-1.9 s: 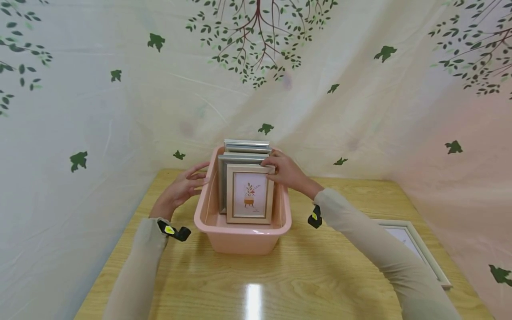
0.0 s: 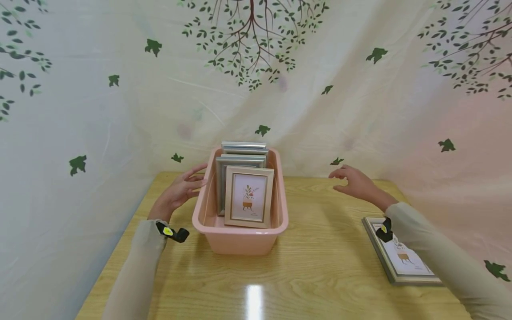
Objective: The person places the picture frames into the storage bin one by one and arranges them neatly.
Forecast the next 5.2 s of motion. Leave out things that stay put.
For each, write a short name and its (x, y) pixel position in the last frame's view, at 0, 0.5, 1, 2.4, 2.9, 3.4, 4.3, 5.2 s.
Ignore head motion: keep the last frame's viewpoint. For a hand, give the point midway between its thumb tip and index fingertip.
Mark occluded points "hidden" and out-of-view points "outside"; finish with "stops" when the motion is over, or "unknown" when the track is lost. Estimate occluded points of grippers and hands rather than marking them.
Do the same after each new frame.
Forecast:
champagne metallic picture frame: (402, 252) (402, 252) (402, 252) (402, 248) (391, 248) (388, 245) (362, 233) (353, 228)
right hand: (331, 184) (364, 199) (384, 212) (392, 222) (386, 223) (386, 221) (370, 207) (365, 195)

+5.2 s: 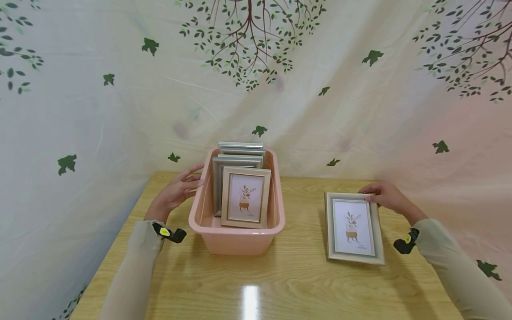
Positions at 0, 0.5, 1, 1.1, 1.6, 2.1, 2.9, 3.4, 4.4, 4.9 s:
champagne metallic picture frame: (353, 228) (345, 216) (337, 201) (335, 197) (328, 179) (321, 162) (302, 145) (273, 147) (252, 156) (254, 164)
right hand: (361, 196) (358, 185) (352, 169) (352, 166) (348, 145) (341, 126) (326, 107) (296, 109) (271, 121) (275, 133)

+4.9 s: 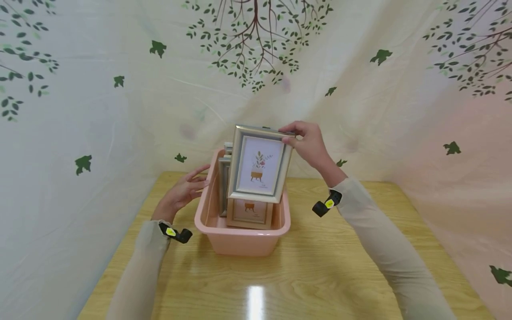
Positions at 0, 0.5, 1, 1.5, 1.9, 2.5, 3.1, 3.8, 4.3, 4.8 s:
champagne metallic picture frame: (260, 165) (258, 177) (255, 189) (254, 197) (254, 200) (252, 205) (251, 209) (252, 202) stops
right hand: (281, 134) (279, 151) (275, 161) (272, 170) (272, 175) (270, 181) (266, 184) (270, 176) stops

